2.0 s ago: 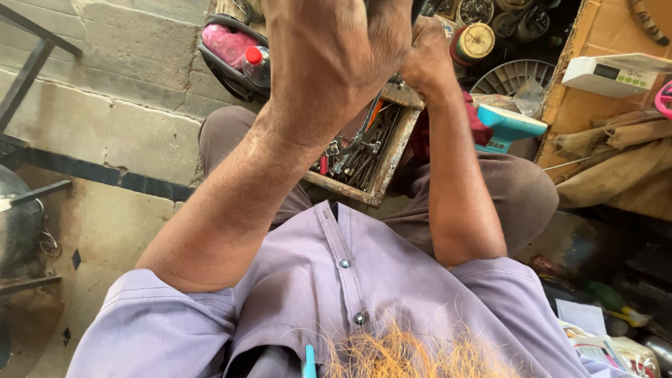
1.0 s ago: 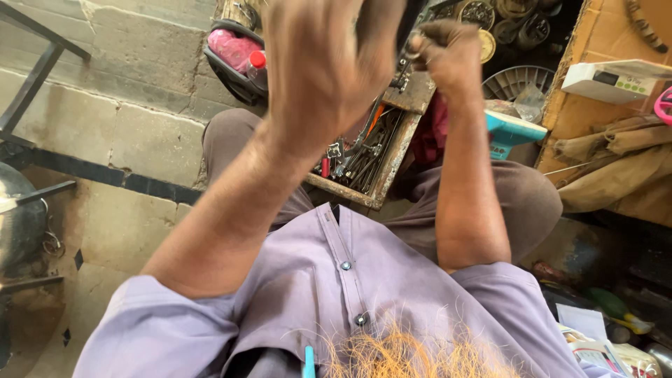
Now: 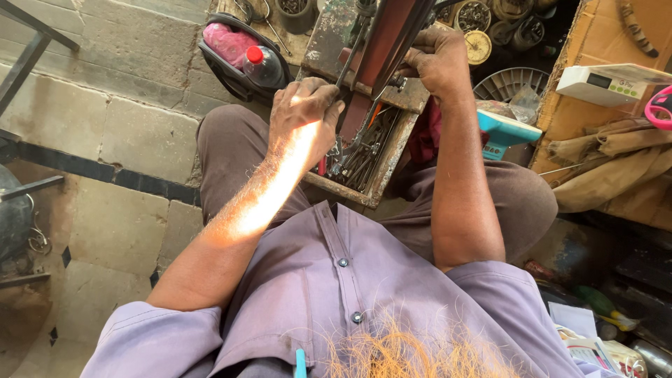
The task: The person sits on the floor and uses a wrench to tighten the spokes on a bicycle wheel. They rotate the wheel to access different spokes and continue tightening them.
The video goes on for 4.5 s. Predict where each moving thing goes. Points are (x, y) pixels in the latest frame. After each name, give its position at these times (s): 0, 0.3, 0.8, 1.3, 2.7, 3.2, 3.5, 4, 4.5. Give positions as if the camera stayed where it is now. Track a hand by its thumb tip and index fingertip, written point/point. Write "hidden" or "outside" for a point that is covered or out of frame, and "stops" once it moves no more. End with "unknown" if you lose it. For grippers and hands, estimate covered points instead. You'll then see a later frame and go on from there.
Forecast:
black-rimmed bicycle wheel: (391, 37) (388, 37) (388, 38) (389, 38) (386, 43) (396, 29) (395, 28) (378, 46) (354, 37)
small metal spoke wrench: hidden hidden hidden hidden hidden hidden hidden (396, 50) (382, 42)
left hand: (341, 105)/(335, 91) (342, 101)/(337, 84) (346, 98)/(340, 76) (351, 98)/(345, 69) (353, 98)/(352, 83) (389, 68)/(349, 9) (390, 41)/outside (361, 89)/(352, 76) (347, 93)/(338, 82)
right hand: (403, 50)/(401, 38) (404, 51)/(401, 38) (404, 50)/(402, 39) (405, 50)/(403, 38) (404, 51)/(402, 40) (401, 52)/(402, 41) (401, 49)/(401, 40) (398, 52)/(399, 41) (383, 38)/(387, 20)

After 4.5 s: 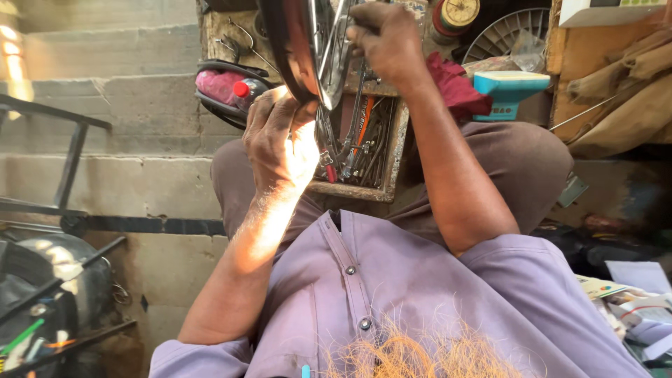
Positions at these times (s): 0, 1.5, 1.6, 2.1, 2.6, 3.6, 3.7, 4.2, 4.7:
black-rimmed bicycle wheel: (304, 47) outside outside outside outside (259, 2) stops
small metal spoke wrench: (353, 36) (325, 52) (322, 50) (319, 52) (329, 16) (323, 56) (321, 59) (323, 44) (320, 59)
left hand: (314, 103)/(305, 94) (294, 80)/(292, 72) (291, 77)/(291, 68) (251, 59)/(274, 64) (295, 55)/(289, 41) (303, 52)/(310, 56) (303, 40)/(307, 46) (295, 66)/(289, 56) (301, 54)/(305, 62)
right hand: (352, 31)/(352, 12) (319, 62)/(321, 28) (324, 63)/(317, 37) (321, 57)/(314, 37) (335, 30)/(336, 4) (330, 62)/(324, 39) (331, 66)/(322, 44) (328, 49)/(323, 34) (324, 59)/(322, 39)

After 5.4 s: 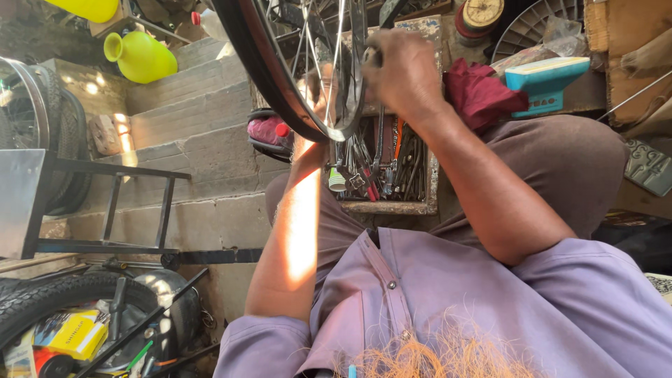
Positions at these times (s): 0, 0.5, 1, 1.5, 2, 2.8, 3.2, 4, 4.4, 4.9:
black-rimmed bicycle wheel: (296, 58) (291, 55) (292, 53) (287, 51) (296, 56) (286, 47) (292, 53) (290, 35) (293, 22) (275, 11)
small metal spoke wrench: (371, 57) (352, 89) (358, 77) (351, 89) (352, 88) (347, 93) (352, 96) (352, 91) (349, 88) (362, 63)
left hand: (333, 95)/(326, 95) (340, 107)/(331, 105) (332, 111)/(324, 97) (331, 74)/(330, 70) (341, 120)/(331, 106) (334, 75)/(317, 79) (333, 90)/(329, 92) (323, 67)/(327, 69) (333, 78)/(333, 78) (331, 79)/(320, 75)
right hand: (366, 64)/(360, 52) (357, 95)/(354, 78) (358, 75)/(358, 62) (350, 87)/(339, 69) (357, 92)/(353, 76) (355, 89)/(344, 79) (353, 102)/(356, 85) (349, 85)/(346, 69) (354, 94)/(347, 80) (360, 69)/(362, 59)

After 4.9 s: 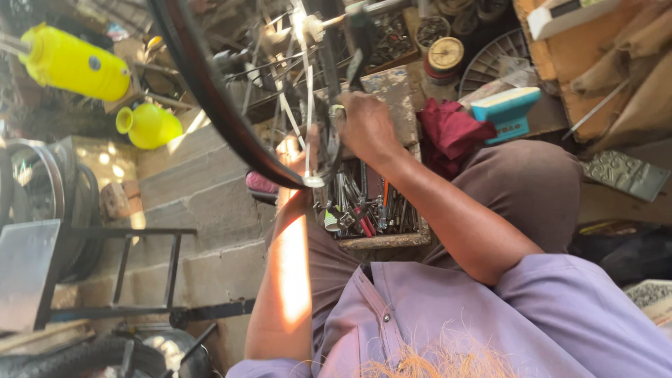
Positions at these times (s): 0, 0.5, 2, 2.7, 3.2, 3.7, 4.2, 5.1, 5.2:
black-rimmed bicycle wheel: (257, 79) (233, 55) (286, 113) (312, 140) (318, 137) (315, 138) (305, 139) (316, 127) (324, 108)
small metal spoke wrench: (337, 113) (331, 134) (330, 138) (335, 138) (339, 117) (331, 137) (333, 139) (339, 120) (339, 119)
left hand: (312, 129)/(303, 127) (304, 127)/(313, 126) (316, 136)/(312, 132) (326, 145)/(320, 134) (325, 140)/(314, 129) (319, 139)/(315, 130) (322, 127)/(321, 116) (311, 135)/(321, 132) (311, 133)/(322, 130)
right hand: (335, 119)/(337, 110) (333, 146)/(334, 128) (332, 140)/(318, 127) (342, 140)/(335, 125) (336, 116)/(333, 104) (332, 140)/(336, 127) (324, 136)/(323, 135) (340, 114)/(341, 101) (335, 120)/(334, 106)

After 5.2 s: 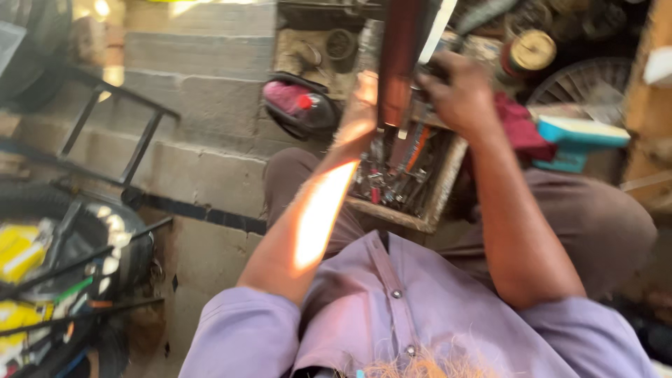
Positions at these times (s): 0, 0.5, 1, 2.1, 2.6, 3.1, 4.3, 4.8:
black-rimmed bicycle wheel: (407, 53) (397, 62) (373, 64) (371, 67) (374, 74) (367, 75) (402, 66) (392, 75)
small metal spoke wrench: (423, 73) (415, 87) (420, 73) (416, 80) (409, 87) (402, 88) (421, 80) (413, 88)
left hand: (381, 74)/(390, 76) (403, 95)/(399, 70) (389, 90)/(386, 72) (375, 72)/(373, 70) (396, 65)/(412, 39) (393, 83)/(378, 51) (408, 88)/(409, 83) (388, 84)/(391, 68)
right hand: (420, 72)/(426, 56) (409, 88)/(422, 71) (419, 74)/(419, 58) (413, 82)/(420, 64) (415, 91)/(419, 75) (415, 89)/(408, 78) (418, 78)/(422, 72) (411, 91)/(419, 77)

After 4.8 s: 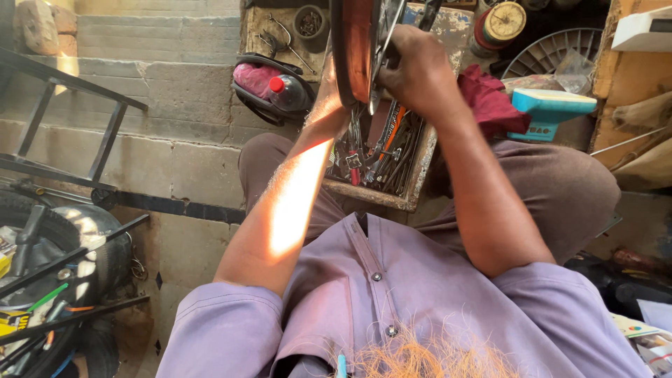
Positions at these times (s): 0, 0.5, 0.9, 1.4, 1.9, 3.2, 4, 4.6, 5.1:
black-rimmed bicycle wheel: (362, 50) (362, 53) (360, 54) (367, 39) (375, 13) (354, 42) (364, 34) (374, 15) (356, 47)
small metal spoke wrench: (384, 63) (418, 24) (383, 58) (388, 57) (399, 33) (391, 53) (382, 54) (387, 59) (378, 68)
left hand: (359, 60)/(361, 43) (358, 76)/(352, 37) (366, 71)/(360, 44) (371, 56)/(368, 33) (370, 59)/(370, 26) (356, 56)/(344, 32) (362, 41)/(353, 38) (369, 49)/(354, 29) (365, 66)/(361, 25)
right hand: (382, 66)/(389, 50) (414, 30)/(414, 16) (386, 65)/(393, 45) (389, 65)/(394, 47) (393, 37)/(396, 20) (386, 54)/(392, 49) (384, 61)/(390, 39) (386, 57)/(378, 45) (382, 75)/(383, 55)

